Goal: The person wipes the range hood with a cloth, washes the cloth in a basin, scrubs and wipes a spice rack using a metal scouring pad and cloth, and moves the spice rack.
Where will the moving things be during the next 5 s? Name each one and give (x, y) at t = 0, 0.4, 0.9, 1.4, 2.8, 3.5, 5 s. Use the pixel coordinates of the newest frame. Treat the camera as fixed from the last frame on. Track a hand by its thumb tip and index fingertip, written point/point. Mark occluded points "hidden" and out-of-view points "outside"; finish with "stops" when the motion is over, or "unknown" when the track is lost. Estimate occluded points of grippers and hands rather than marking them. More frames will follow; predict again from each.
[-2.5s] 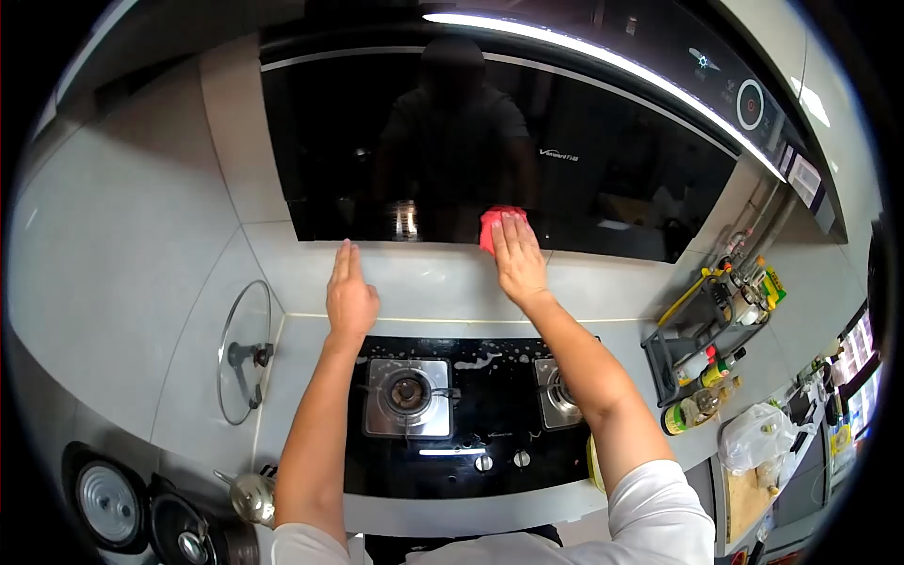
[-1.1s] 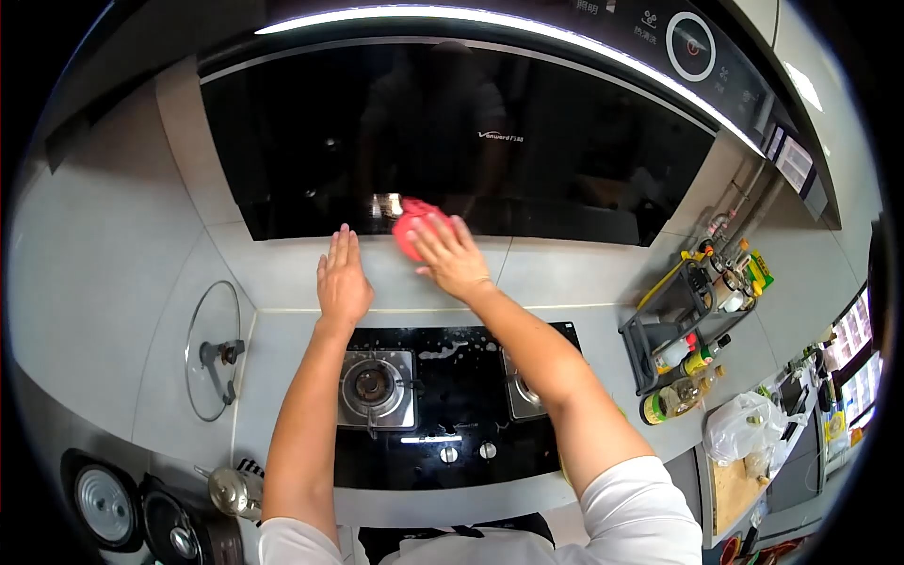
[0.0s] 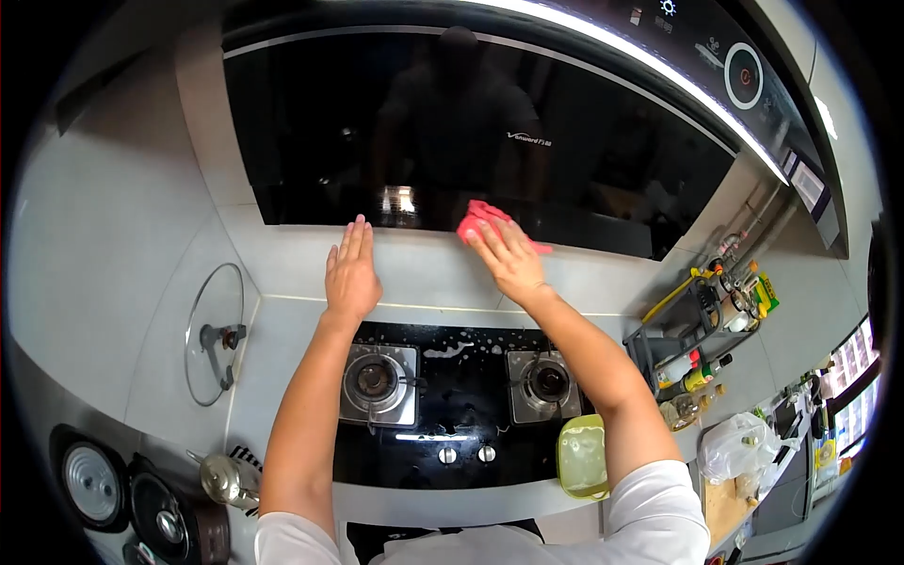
red cleaning cloth: (486, 223) (470, 226) (387, 210) (346, 209) (581, 239) (627, 245) (649, 264)
left hand: (361, 270)/(366, 224) (363, 271)/(366, 224) (336, 271)/(333, 224) (321, 271)/(315, 228) (496, 270)/(510, 225) (565, 274)/(582, 234) (599, 284)/(617, 245)
right hand: (492, 257)/(473, 232) (477, 259)/(462, 241) (403, 245)/(378, 222) (362, 248)/(339, 220) (570, 262)/(575, 236) (624, 258)/(633, 231) (652, 271)/(660, 249)

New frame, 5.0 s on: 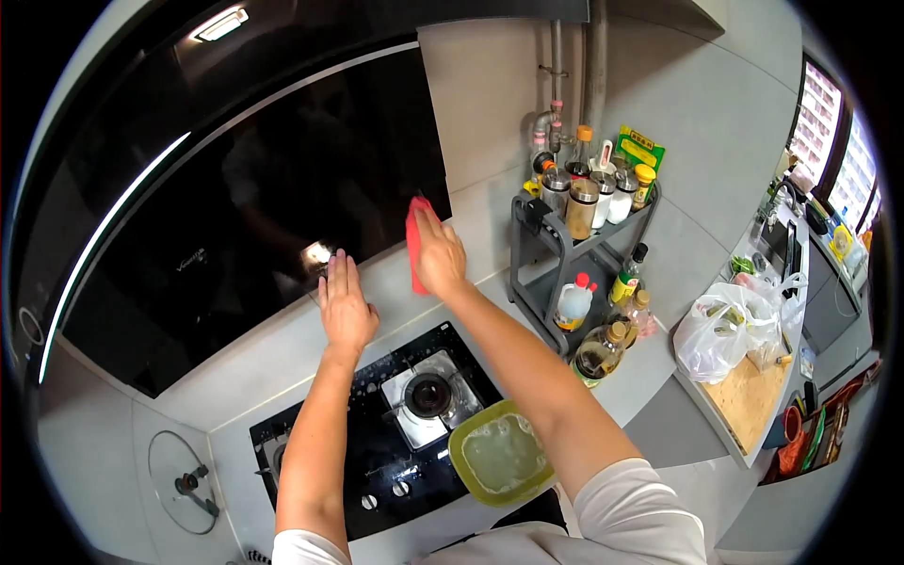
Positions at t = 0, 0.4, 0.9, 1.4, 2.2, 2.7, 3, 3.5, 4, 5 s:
red cleaning cloth: (418, 240) (416, 237) (419, 244) (445, 266) (432, 229) (415, 247) (414, 243) (380, 257) (371, 262) (191, 372)
right hand: (427, 245)/(422, 214) (425, 241)/(419, 201) (429, 252)/(423, 213) (455, 264)/(453, 234) (440, 208)/(449, 196) (426, 230)/(424, 231) (423, 227)/(419, 229) (386, 242)/(381, 242) (380, 245)/(375, 249) (211, 354)/(215, 358)

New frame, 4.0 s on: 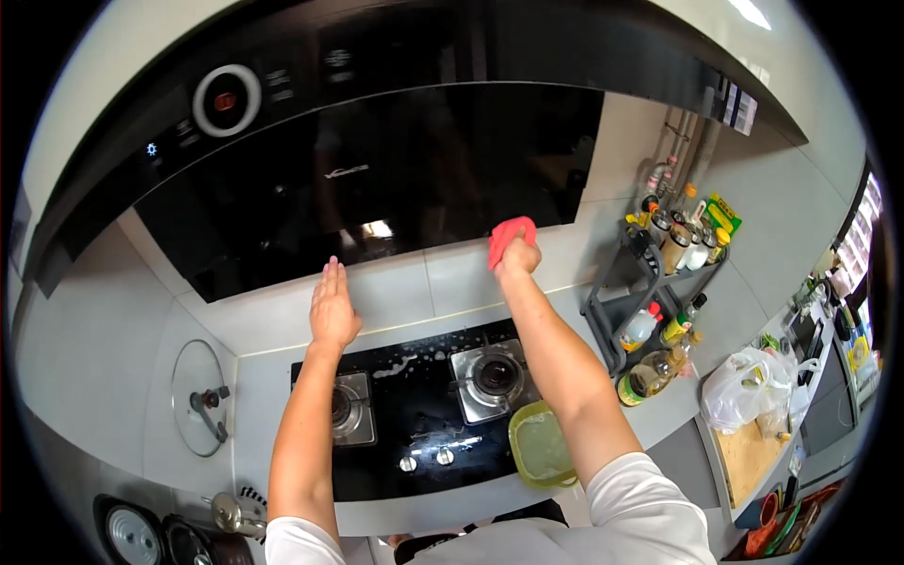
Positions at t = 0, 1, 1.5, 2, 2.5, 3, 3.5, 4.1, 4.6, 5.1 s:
red cleaning cloth: (510, 237) (291, 283) (270, 294) (228, 304) (332, 289) (417, 382) (564, 446) (616, 428) stops
green plastic basin: (544, 445) (544, 445) (544, 445) (544, 445) (544, 445) (544, 445) (544, 445) (554, 439) (582, 446) (604, 429)
left hand: (347, 308)/(341, 264) (246, 337)/(234, 299) (222, 337)/(214, 304) (205, 340)/(196, 307) (256, 361)/(244, 327) (397, 401)/(397, 387) (539, 453)/(542, 440) (526, 468)/(521, 456) (561, 479)/(561, 467) (582, 450)/(576, 434)
right hand: (520, 225)/(512, 227) (301, 275)/(303, 280) (271, 284)/(274, 282) (224, 292)/(237, 294) (327, 277)/(334, 278) (422, 375)/(428, 368) (595, 446)/(593, 444) (605, 436)/(608, 423) (621, 446)/(621, 435) (654, 429)/(657, 419)

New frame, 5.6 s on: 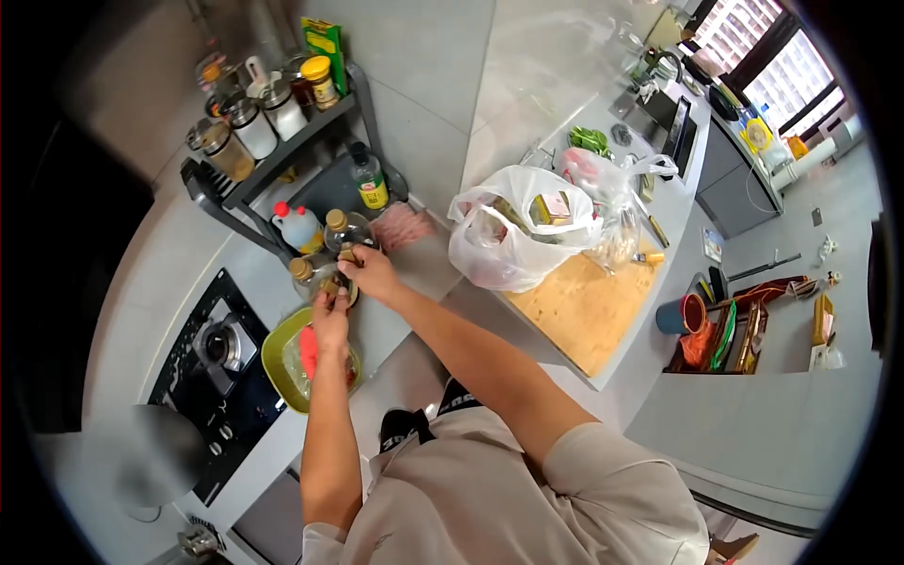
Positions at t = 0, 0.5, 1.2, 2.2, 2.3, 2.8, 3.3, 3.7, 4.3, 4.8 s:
red cleaning cloth: (308, 350) (308, 350) (308, 350) (308, 350) (308, 350) (308, 350) (308, 350) (380, 277) (364, 280) (359, 277)
green plastic basin: (304, 362) (304, 362) (304, 362) (304, 362) (311, 361) (327, 346) (379, 291) stops
oil bottle with green-yellow label: (319, 280) (346, 281) (578, 310) (594, 295) stops
oil bottle with dark label: (350, 237) (414, 275) (627, 341) (628, 316) stops
left hand: (343, 288)/(342, 282) (359, 307)/(363, 303) (589, 333)/(585, 329) (327, 402)/(315, 393) (308, 411)/(294, 403) (303, 395)/(298, 388) (357, 340)/(351, 331) (365, 326)/(351, 318) (378, 291)/(362, 270) (348, 270)/(368, 263)
right hand: (341, 264)/(342, 258) (413, 299)/(415, 299) (626, 356)/(623, 354) (454, 379)/(449, 372) (422, 384)/(417, 375) (362, 356)/(361, 340) (427, 295)/(421, 281) (395, 300)/(381, 285) (366, 267)/(356, 262) (375, 253)/(366, 240)

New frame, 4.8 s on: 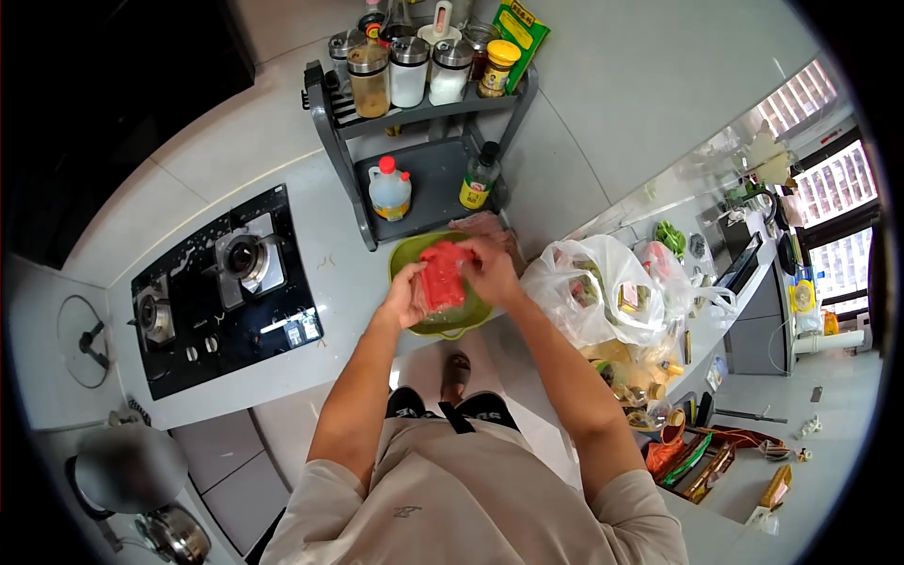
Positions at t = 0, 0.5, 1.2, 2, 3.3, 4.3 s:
red cleaning cloth: (442, 275) (444, 281) (445, 284) (409, 284) (345, 294) (345, 294)
left hand: (429, 260)/(448, 262) (444, 305)/(445, 294) (457, 303)/(453, 301) (401, 297)/(400, 267) (696, 446)/(707, 424) (724, 299)/(723, 283)
right hand: (466, 259)/(463, 242) (458, 283)/(439, 262) (454, 280)/(443, 257) (414, 299)/(415, 269) (685, 481)/(700, 471) (741, 315)/(743, 306)

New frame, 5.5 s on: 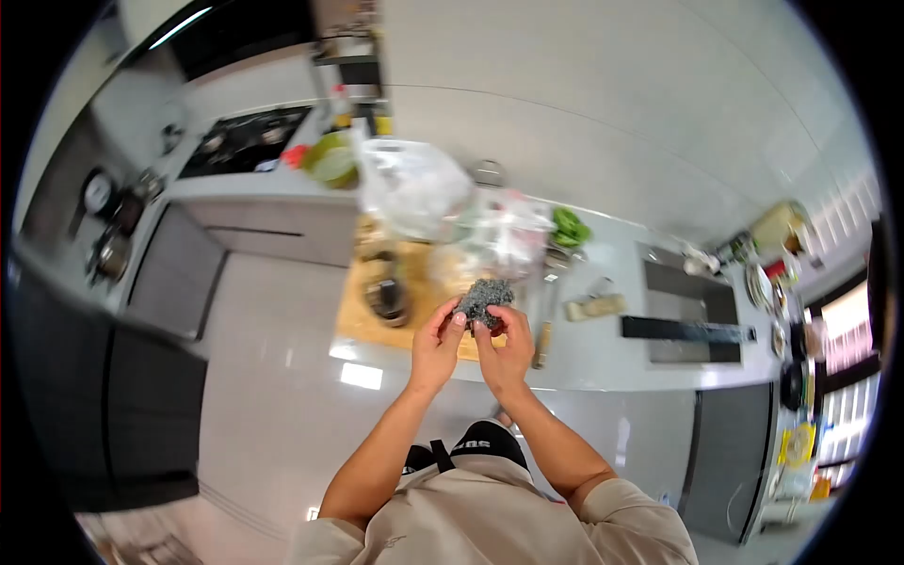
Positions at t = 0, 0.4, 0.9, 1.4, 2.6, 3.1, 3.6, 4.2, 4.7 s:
metal scouring pad: (483, 301) (250, 300) (252, 195) (285, 132) (318, 81) (319, 101) (321, 102) (325, 108) (327, 114)
left hand: (461, 317)/(461, 299) (222, 318)/(226, 305) (228, 197)/(234, 190) (251, 109)/(259, 104) unknown
right hand: (479, 325)/(492, 309) (235, 322)/(241, 300) (236, 190)/(249, 176) (264, 123)/(276, 115) (306, 70)/(308, 66) (311, 88)/(314, 84) (313, 88)/(318, 85) (316, 96)/(321, 94) (318, 101)/(323, 99)

